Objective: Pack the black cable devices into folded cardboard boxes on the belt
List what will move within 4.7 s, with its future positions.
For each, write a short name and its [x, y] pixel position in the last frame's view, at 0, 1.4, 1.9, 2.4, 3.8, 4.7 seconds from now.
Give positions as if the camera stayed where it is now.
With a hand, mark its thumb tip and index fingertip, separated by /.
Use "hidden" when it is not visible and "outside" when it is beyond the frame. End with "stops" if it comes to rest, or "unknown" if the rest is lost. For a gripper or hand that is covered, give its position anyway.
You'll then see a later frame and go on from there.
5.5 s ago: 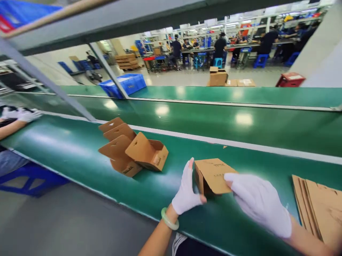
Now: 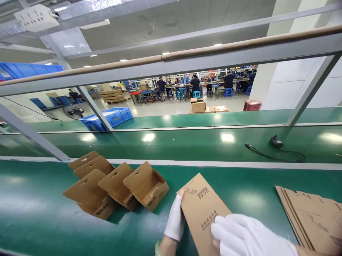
brown cardboard box: [204, 212] [186, 178] stops
black device with cable: [276, 143] [252, 142] [241, 142] [220, 161] [236, 231] [187, 196]
right hand: [226, 246]/[223, 243] [244, 160]/[246, 158] [240, 143]/[243, 143] [237, 165]/[230, 152] [255, 150]/[242, 148] outside

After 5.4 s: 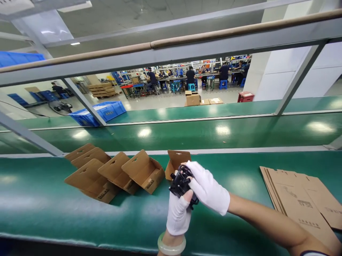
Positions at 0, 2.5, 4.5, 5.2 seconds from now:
brown cardboard box: [176, 164] [198, 128] [190, 122] [190, 122]
brown cardboard box: [302, 203] [306, 216] [225, 204] [208, 192]
black device with cable: [182, 184] [198, 131] [188, 126] [188, 126]
left hand: [191, 187]/[184, 171] [190, 132]/[188, 133] [212, 203]/[202, 177] [295, 222]/[283, 211]
right hand: [190, 176]/[181, 169] [299, 173]/[309, 180] [235, 172]/[229, 158] [227, 212]/[226, 201]

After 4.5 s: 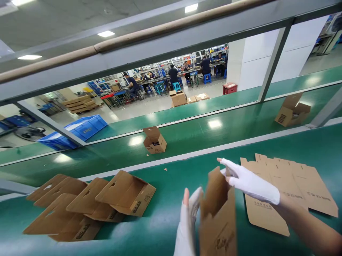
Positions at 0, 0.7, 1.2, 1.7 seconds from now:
brown cardboard box: [218, 215] [204, 200] [214, 196] hidden
left hand: [197, 227]/[189, 190] [290, 217]/[277, 205] unknown
right hand: [222, 179]/[216, 161] [221, 226]/[218, 212] [226, 199]/[215, 194] [230, 222]/[226, 218]

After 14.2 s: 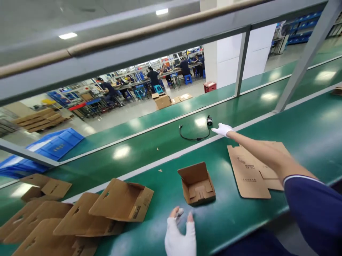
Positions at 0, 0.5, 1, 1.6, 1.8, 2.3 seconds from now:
black device with cable: [209, 122] [201, 122] [208, 125] [181, 177] [193, 190] [196, 209]
right hand: [212, 130]/[219, 127] [200, 124]/[204, 122] [200, 113]/[197, 115] [262, 210]/[245, 217] [233, 191]/[225, 198] [191, 186]/[185, 187]

